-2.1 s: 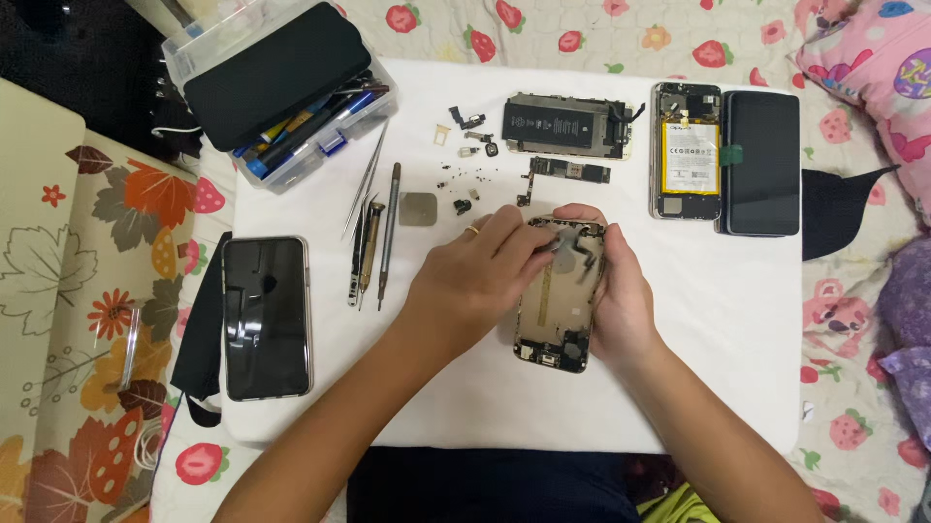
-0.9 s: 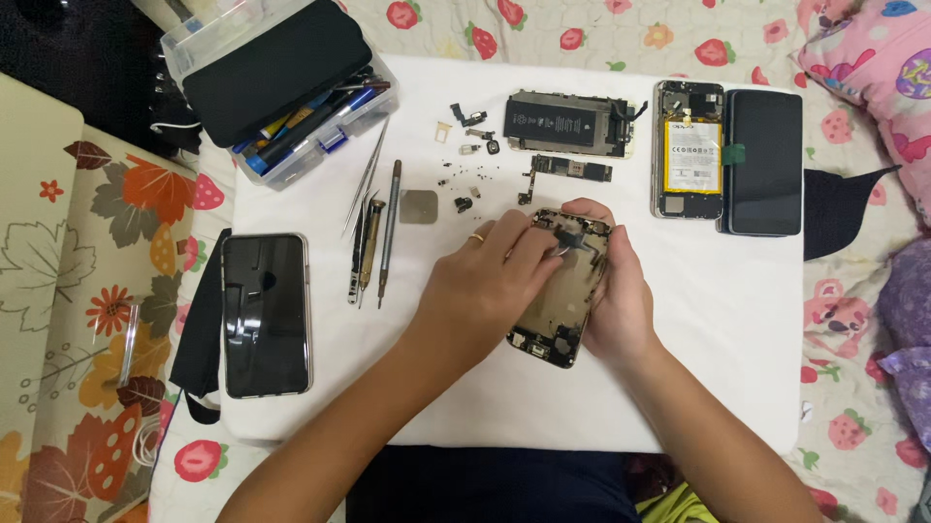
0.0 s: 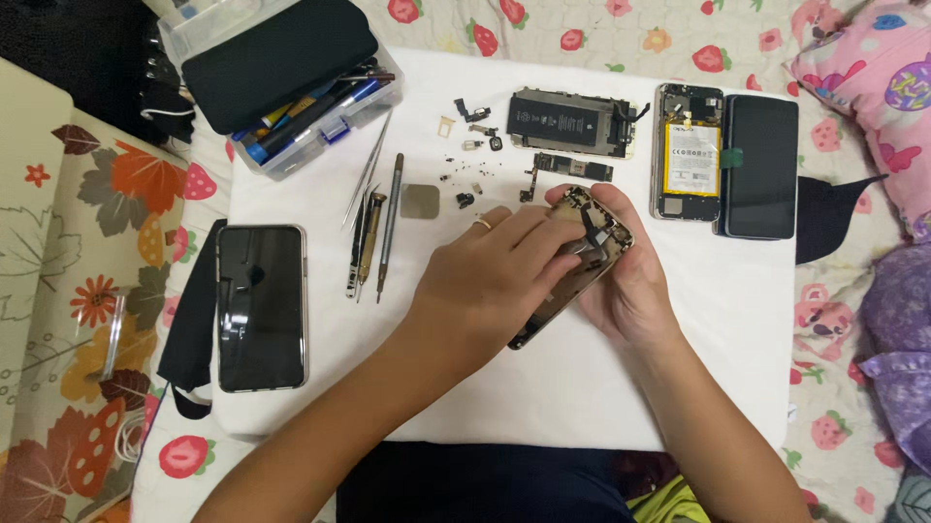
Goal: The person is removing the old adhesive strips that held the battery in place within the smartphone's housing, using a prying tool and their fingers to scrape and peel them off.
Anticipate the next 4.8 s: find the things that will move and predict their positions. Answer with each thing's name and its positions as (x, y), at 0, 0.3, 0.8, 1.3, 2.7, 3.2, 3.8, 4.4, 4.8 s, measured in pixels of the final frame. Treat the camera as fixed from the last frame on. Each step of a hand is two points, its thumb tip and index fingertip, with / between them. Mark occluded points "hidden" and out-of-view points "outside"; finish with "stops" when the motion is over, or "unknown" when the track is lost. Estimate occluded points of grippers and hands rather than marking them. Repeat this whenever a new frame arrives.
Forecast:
gold phone rear housing: (564, 270) (568, 267) (574, 262) (574, 263) (586, 263) (597, 269) (595, 267) (573, 285) (577, 275)
black flex cable: (592, 232) (596, 232) (595, 232) (597, 233) (611, 254) (623, 268) (617, 267) (603, 262) (608, 258)
flat metal prying tool: (579, 250) (585, 252) hidden hidden hidden hidden hidden (501, 264) (506, 262)
left hand: (574, 255)/(574, 226) (572, 261)/(572, 233) (582, 259)/(576, 244) (581, 262)/(579, 244) (574, 256)/(588, 233) (585, 270)/(598, 257) (586, 261)/(589, 256) (572, 239)/(578, 236) (575, 241)/(586, 228)
right hand: (633, 256)/(593, 190) (636, 259)/(594, 187) (636, 260)/(597, 196) (634, 262)/(600, 197) (648, 274)/(616, 207) (658, 283)/(625, 223) (655, 281)/(621, 218) (644, 274)/(606, 211) (645, 266)/(616, 205)

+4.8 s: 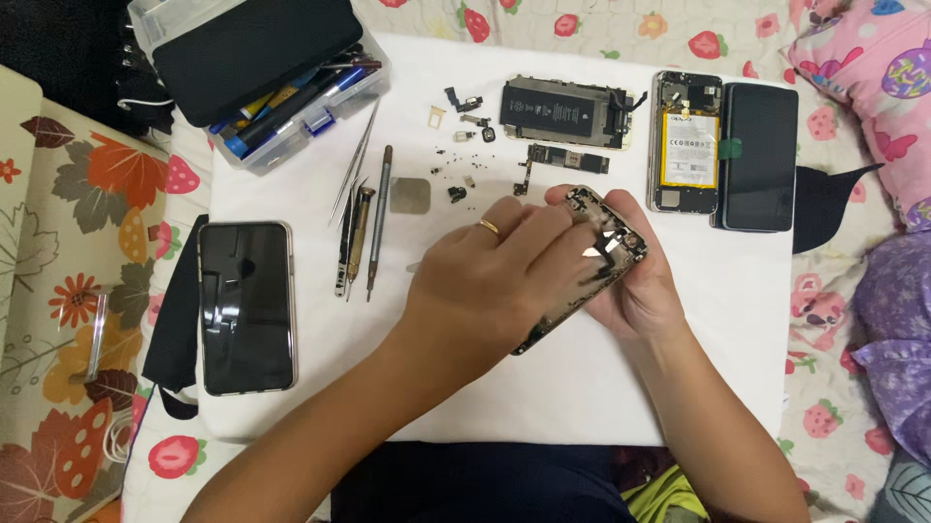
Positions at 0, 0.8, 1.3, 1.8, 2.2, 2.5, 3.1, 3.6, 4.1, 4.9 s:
gold phone rear housing: (573, 272) (559, 270) (553, 272) (541, 278) (536, 280) (531, 279) (541, 256) (540, 255) (542, 249) (536, 275)
black flex cable: (605, 254) (596, 252) (591, 249) (573, 250) (568, 254) (559, 243) (562, 241) (562, 242) (564, 239) (576, 235)
flat metal prying tool: (500, 260) (490, 246) (482, 244) (469, 249) (459, 254) (464, 257) (470, 268) (475, 277) (478, 279) hidden
left hand: (572, 238)/(584, 225) (557, 224)/(578, 220) (556, 224)/(571, 219) (558, 238)/(553, 224) (544, 233)/(544, 226) (543, 240)/(538, 237) (546, 256)/(545, 246) (546, 256)/(542, 252) (556, 253)/(541, 253) (549, 241)/(545, 238)
right hand: (644, 263)/(614, 199) (635, 262)/(598, 195) (627, 262)/(590, 196) (614, 260)/(572, 198) (604, 260)/(560, 200) (601, 261)/(555, 201) (591, 263)/(557, 199) (587, 262)/(561, 204) (589, 264)/(563, 201) (602, 263)/(561, 202)

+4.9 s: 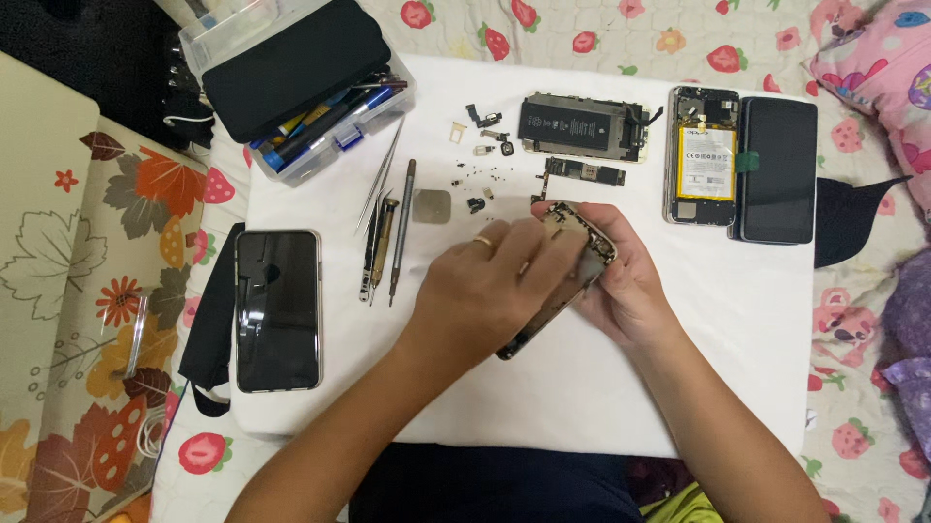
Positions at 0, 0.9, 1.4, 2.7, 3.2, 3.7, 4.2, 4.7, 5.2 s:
gold phone rear housing: (553, 282) (543, 308) (641, 244) (598, 233) (582, 300) (567, 296) (567, 296) (564, 277) (565, 277)
black flex cable: (592, 243) (569, 245) hidden hidden (573, 206) stops
brass precision screwdriver: (383, 244) (383, 244) (383, 244) (383, 244) (383, 244) (383, 244) (385, 226) (548, 214) (544, 233)
left hand: (566, 249)/(562, 245) (560, 251)/(563, 224) (505, 185)/(509, 194) (495, 245)/(491, 210) (525, 271)/(539, 267) (378, 231)/(363, 232) (381, 228)/(366, 232) (524, 229)/(519, 173) (526, 237)/(522, 194)
right hand: (617, 270)/(578, 212) (618, 257)/(562, 218) (712, 189)/(651, 158) (601, 221)/(615, 161) unknown

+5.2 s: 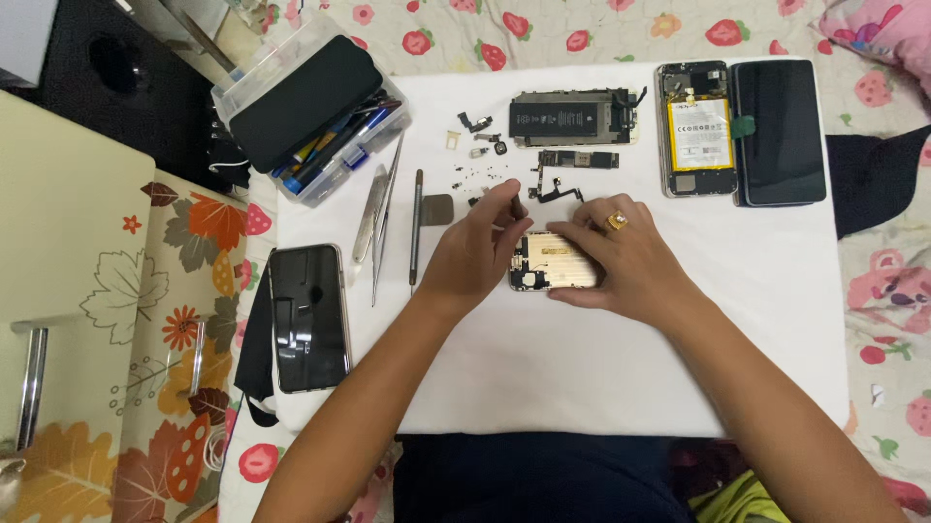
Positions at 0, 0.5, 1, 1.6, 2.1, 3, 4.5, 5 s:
gold phone rear housing: (566, 260) (567, 260) (572, 265) (570, 249) (571, 232) stops
black flex cable: (556, 193) (556, 193) (556, 193) (556, 193) (556, 193) (556, 193) (587, 128) (575, 110)
brass precision screwdriver: (516, 209) (528, 242) (537, 198) (521, 191) (527, 165) (522, 179) (307, 125) (311, 129)
left hand: (523, 226)/(510, 185) (529, 230)/(542, 203) (522, 228)/(530, 206) (526, 209)/(532, 180) (537, 187)/(542, 159) (532, 195)/(539, 166) (402, 150)/(397, 136) (416, 150)/(412, 140)
right hand: (550, 295)/(554, 230) (550, 297)/(555, 230) (549, 307)/(550, 234) (547, 287)/(555, 224) (554, 269)/(564, 204) (558, 271)/(565, 205) (583, 135)/(586, 132) (600, 151)/(605, 137)

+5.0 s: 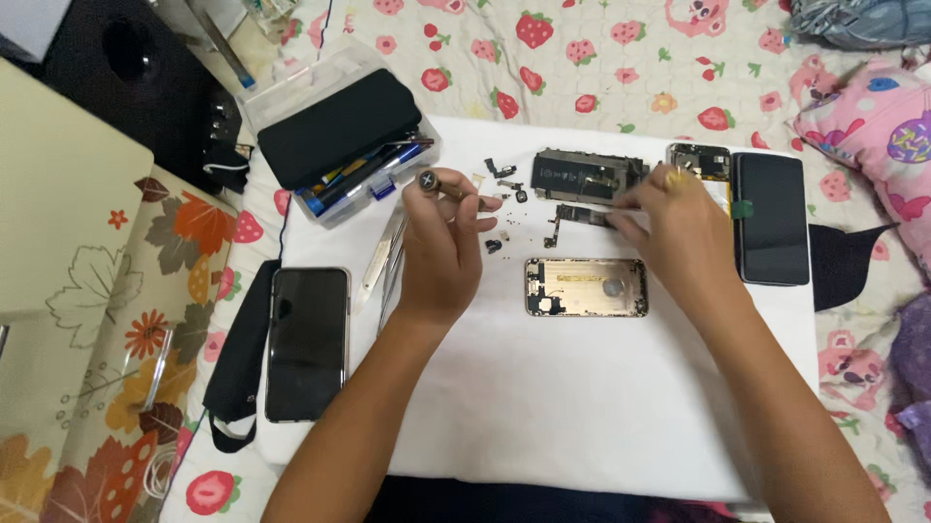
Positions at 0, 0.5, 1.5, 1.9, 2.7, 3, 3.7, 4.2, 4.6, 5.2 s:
gold phone rear housing: (585, 288) (585, 288) (595, 274) stops
brass precision screwdriver: (447, 190) (458, 190) (544, 224) (548, 226) (563, 246) (568, 254) (568, 252) (568, 251) (533, 211) (515, 208)
phone logic board: (586, 216) (588, 217) (594, 165) stops
left hand: (468, 197)/(462, 185) (480, 203)/(474, 189) (545, 239)/(541, 200) (552, 245)/(547, 206) (566, 262)/(581, 238) (572, 256)/(584, 240) (570, 255)/(584, 233) (570, 259)/(586, 228) (545, 227)/(537, 188) (533, 219)/(525, 201)
right hand: (618, 213)/(624, 202) (610, 234)/(623, 214) (573, 308)/(586, 245) (572, 309)/(585, 245) (573, 307)/(587, 244) (573, 308)/(586, 243) (572, 309)/(585, 244) (572, 308)/(584, 243) (573, 308)/(585, 245) (561, 304)/(565, 263)

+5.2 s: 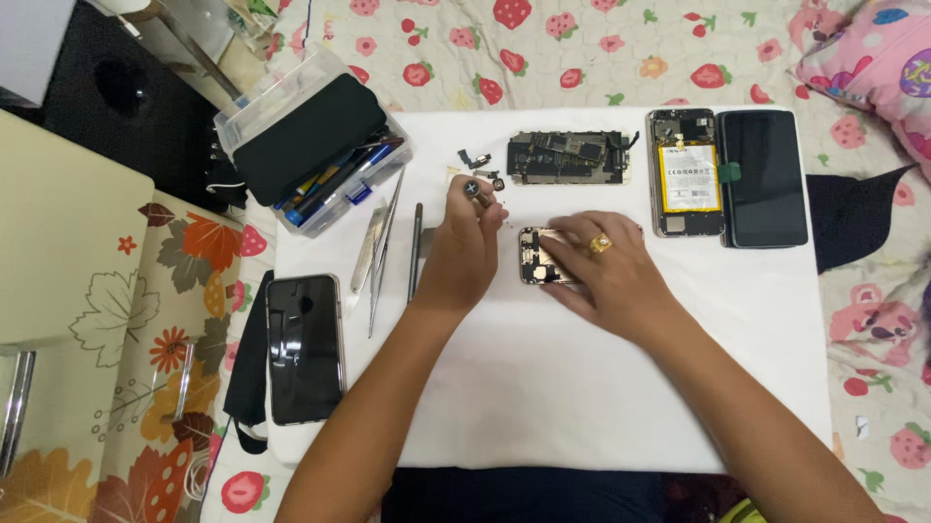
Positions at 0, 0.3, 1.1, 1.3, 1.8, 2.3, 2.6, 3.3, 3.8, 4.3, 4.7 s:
gold phone rear housing: (577, 254) (576, 253) (568, 255) (568, 255) (565, 250) (563, 260) (558, 239) (573, 236) stops
brass precision screwdriver: (480, 196) (497, 202) (452, 199) (453, 197) (475, 190) (477, 194) (485, 204) (554, 244) hidden hidden hidden
small black oblong phone part: (534, 238) (534, 238) (527, 220) (526, 197) stops
left hand: (499, 205)/(490, 188) (504, 208)/(503, 193) (463, 210)/(466, 188) (463, 209)/(466, 188) (488, 207)/(484, 177) (486, 209)/(478, 170) (497, 220)/(481, 174) (551, 260)/(555, 223) (570, 265)/(577, 266) (567, 263)/(575, 252) (561, 263)/(574, 234)
right hand: (542, 286)/(543, 245) (545, 284)/(540, 245) (530, 222)/(531, 215) (532, 202)/(531, 193) (548, 289)/(554, 225) (584, 276)/(528, 254) (591, 261)/(566, 239) (576, 280)/(582, 280) stops

